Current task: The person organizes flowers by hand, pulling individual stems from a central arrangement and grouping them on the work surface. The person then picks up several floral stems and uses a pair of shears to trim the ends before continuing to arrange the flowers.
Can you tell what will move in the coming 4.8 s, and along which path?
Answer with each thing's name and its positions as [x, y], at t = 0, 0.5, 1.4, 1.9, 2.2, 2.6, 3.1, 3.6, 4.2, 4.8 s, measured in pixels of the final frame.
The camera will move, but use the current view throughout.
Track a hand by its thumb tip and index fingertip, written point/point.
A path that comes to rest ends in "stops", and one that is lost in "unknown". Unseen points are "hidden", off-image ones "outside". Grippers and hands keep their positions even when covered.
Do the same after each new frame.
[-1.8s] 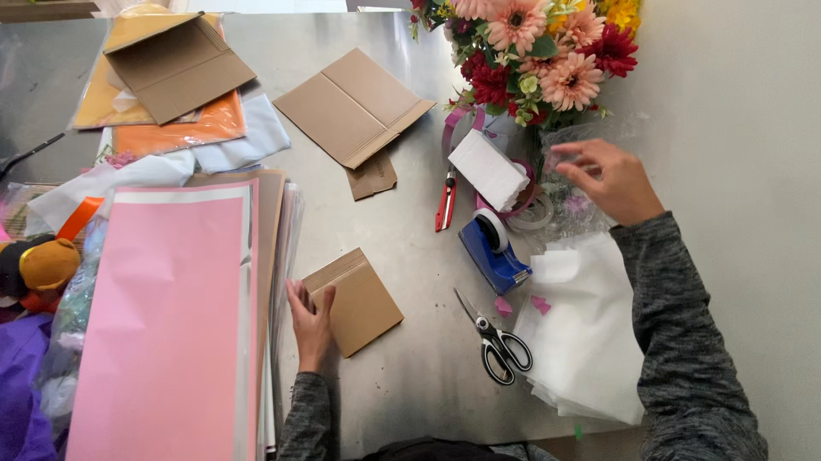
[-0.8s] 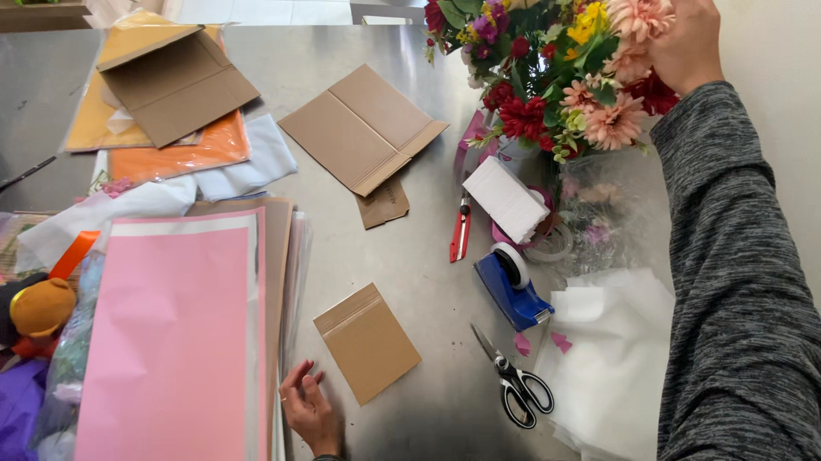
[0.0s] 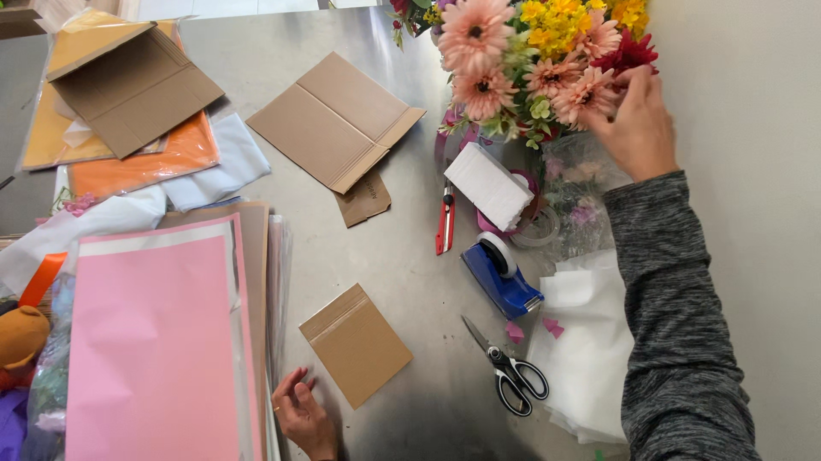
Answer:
red dahlia stem: [629, 56] [631, 48] [642, 45] [611, 53] [621, 34] [645, 23] [681, 36] [643, 87] [595, 153] [534, 48]
peach gerbera and yellow mixed bouquet: [532, 58] [532, 58] [548, 46] [527, 4] [539, 12] [563, 21] [523, 45] [508, 44] [541, 41] [541, 42]
left hand: [296, 391]/[296, 378] [298, 390]/[299, 378] [568, 137]/[602, 87] [526, 22]/[564, 14] [523, 51]/[559, 42] [524, 83]/[549, 59] [557, 92]/[589, 41] [512, 84]/[548, 47] [551, 124]/[617, 57] [516, 68]/[519, 72]
right hand: [580, 120]/[621, 90] [565, 90]/[590, 81] [647, 61]/[653, 50] [577, 96]/[584, 84] [600, 31]/[610, 36] [606, 32]/[610, 45] [618, 31]/[621, 36] [605, 80]/[606, 70] [585, 137]/[610, 116] [567, 78]/[611, 33]

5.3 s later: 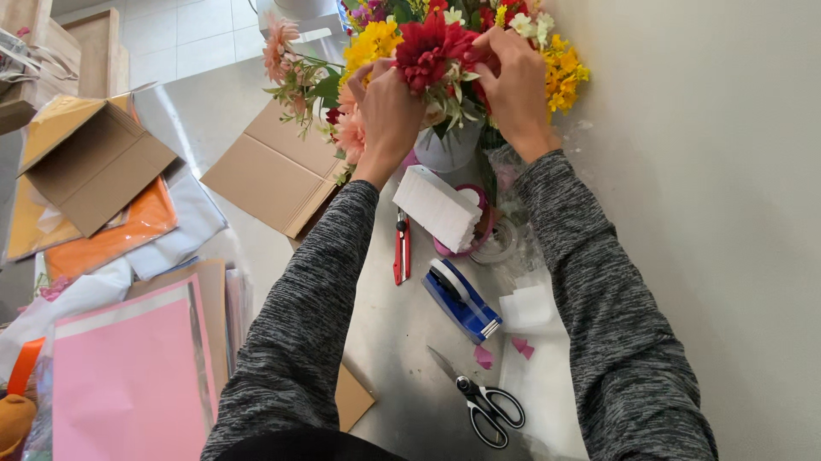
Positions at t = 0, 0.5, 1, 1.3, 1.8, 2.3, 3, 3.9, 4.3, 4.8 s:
red dahlia stem: [434, 58] [349, 123] [304, 204] [311, 267] [284, 325] stops
red rose and cream blossom bunch: [489, 86] [489, 86] [489, 86] [489, 86] [489, 86] [489, 86] [494, 82] [493, 78] [509, 58] [495, 37]
peach gerbera and yellow mixed bouquet: [353, 79] [353, 79] [353, 79] [353, 79] [353, 79] [388, 96] [399, 96] [393, 92] [394, 89] [399, 82]
left hand: [420, 91]/[417, 96] [333, 2]/[317, 13] [243, 167]/[255, 162] [249, 300]/[260, 278] [331, 271]/[330, 246] [437, 156]/[455, 123] [431, 158]/[458, 127] [435, 127]/[437, 88] [419, 131]/[432, 112] [439, 132]/[456, 118]
right hand: [478, 64]/[475, 65] [489, 150]/[494, 138] [426, 183]/[398, 194] [381, 367]/[370, 358] [436, 264]/[435, 249] [455, 102]/[474, 115] [470, 100]/[476, 86] [442, 114]/[453, 124] [456, 97]/[461, 117] [465, 60]/[477, 48]

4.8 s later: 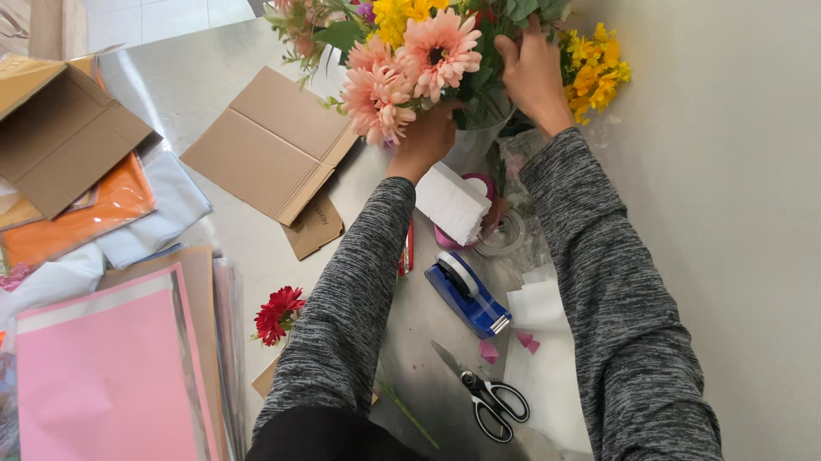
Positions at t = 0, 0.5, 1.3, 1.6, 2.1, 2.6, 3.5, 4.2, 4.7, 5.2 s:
red rose and cream blossom bunch: [532, 13] [541, 32] [557, 64] [575, 212] [130, 460] outside outside [237, 393] stops
peach gerbera and yellow mixed bouquet: [408, 58] [404, 53] [409, 67] [409, 67] [409, 67] [446, 77] [421, 64] [463, 89] [449, 152] [454, 172]
left hand: [457, 116]/[476, 102] [500, 92]/[489, 94] [510, 185]/[500, 194] [490, 329]/[490, 336] outside outside outside [307, 440]/outside [484, 37]/[452, 35] [452, 122]/[456, 94]

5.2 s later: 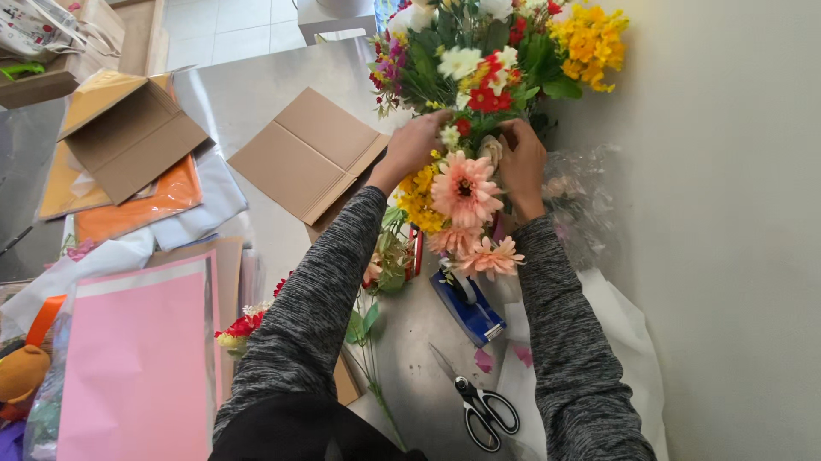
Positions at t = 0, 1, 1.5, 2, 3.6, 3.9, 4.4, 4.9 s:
cream rose stem: [397, 39] [397, 39] [397, 39] [397, 39] [212, 199] [174, 368] [214, 382] [234, 413]
white rose bunch: [443, 19] hidden hidden hidden [349, 244] [341, 242] [328, 281] [309, 336]
peach gerbera and yellow mixed bouquet: [459, 186] [440, 211] [443, 213] [442, 207] [414, 236] stops
left hand: [454, 139]/[460, 116] [430, 171]/[451, 140] [458, 137]/[450, 138] [453, 121]/[457, 131] [207, 285]/[231, 287] [234, 444]/[253, 431] [272, 446]/[280, 446] [303, 451]/outside
right hand: [501, 140]/[496, 131] [490, 174]/[499, 173] [487, 173]/[492, 173] [516, 113]/[511, 113] [371, 151]/[370, 150] [351, 216]/[359, 216] unknown

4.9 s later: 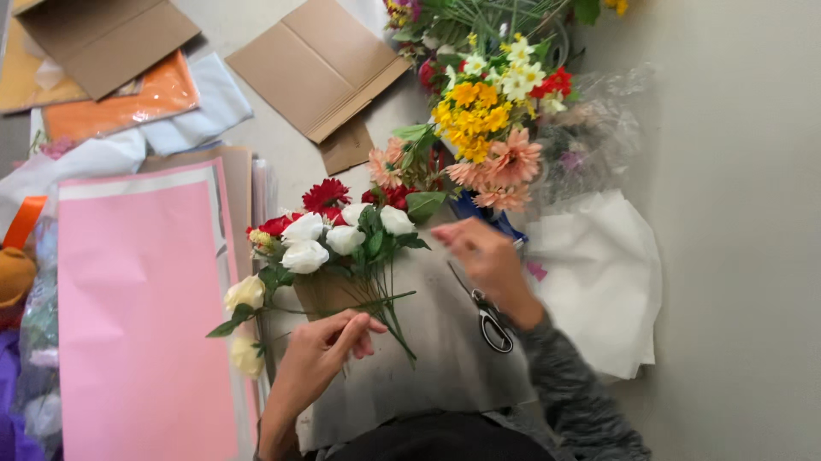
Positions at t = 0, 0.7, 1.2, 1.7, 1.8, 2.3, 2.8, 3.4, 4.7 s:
purple and yellow flower bunch: [413, 13] [413, 13] [413, 13] [413, 13] outside [393, 27] [352, 211] [441, 215] [441, 215]
peach gerbera and yellow mixed bouquet: [488, 128] [448, 126] [466, 13] outside outside outside outside outside outside
left hand: [373, 324]/[388, 344] [551, 231]/[563, 229] [501, 130]/[499, 121] outside/[508, 9] outside [465, 136]/[474, 134] [399, 300]/[404, 306] [376, 324]/[356, 341] [539, 83]/[526, 45]
right hand: [448, 239]/[437, 234] [504, 69]/[467, 54] [491, 34]/[494, 8] outside outside outside outside outside/[515, 11] outside

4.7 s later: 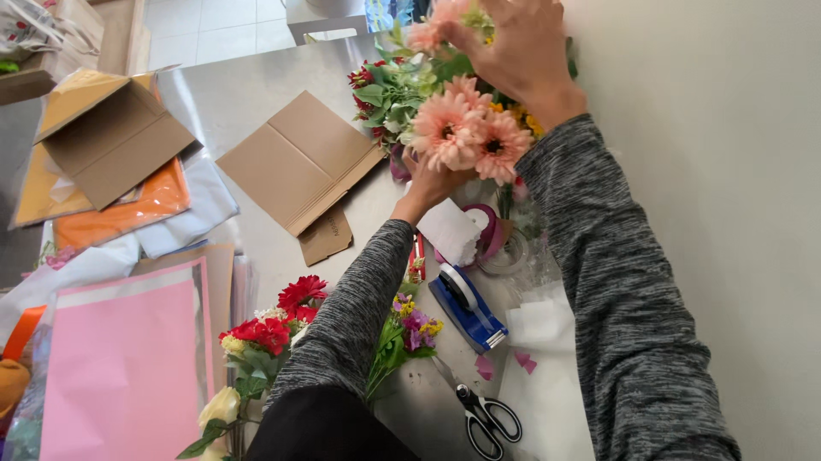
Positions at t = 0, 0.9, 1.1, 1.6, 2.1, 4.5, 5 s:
peach gerbera and yellow mixed bouquet: [475, 115] [469, 133] stops
leafy bunch of small red and white buds: [389, 100] [374, 95] [378, 78] [378, 48] [463, 9] [479, 57] [428, 60]
single red rose: hidden hidden hidden hidden hidden [276, 150] [302, 332]
left hand: [488, 177]/[472, 141] [431, 94]/[433, 85] [426, 82]/[438, 64] [431, 82]/[426, 44] [409, 60]/[427, 54] [272, 213]/[292, 222] [304, 424]/[305, 407]
right hand: [446, 44]/outside [529, 104]/[533, 71] [501, 20]/outside [447, 34]/[447, 29] [467, 43]/[478, 49] [462, 102]/[463, 46] [449, 55]/[465, 51]

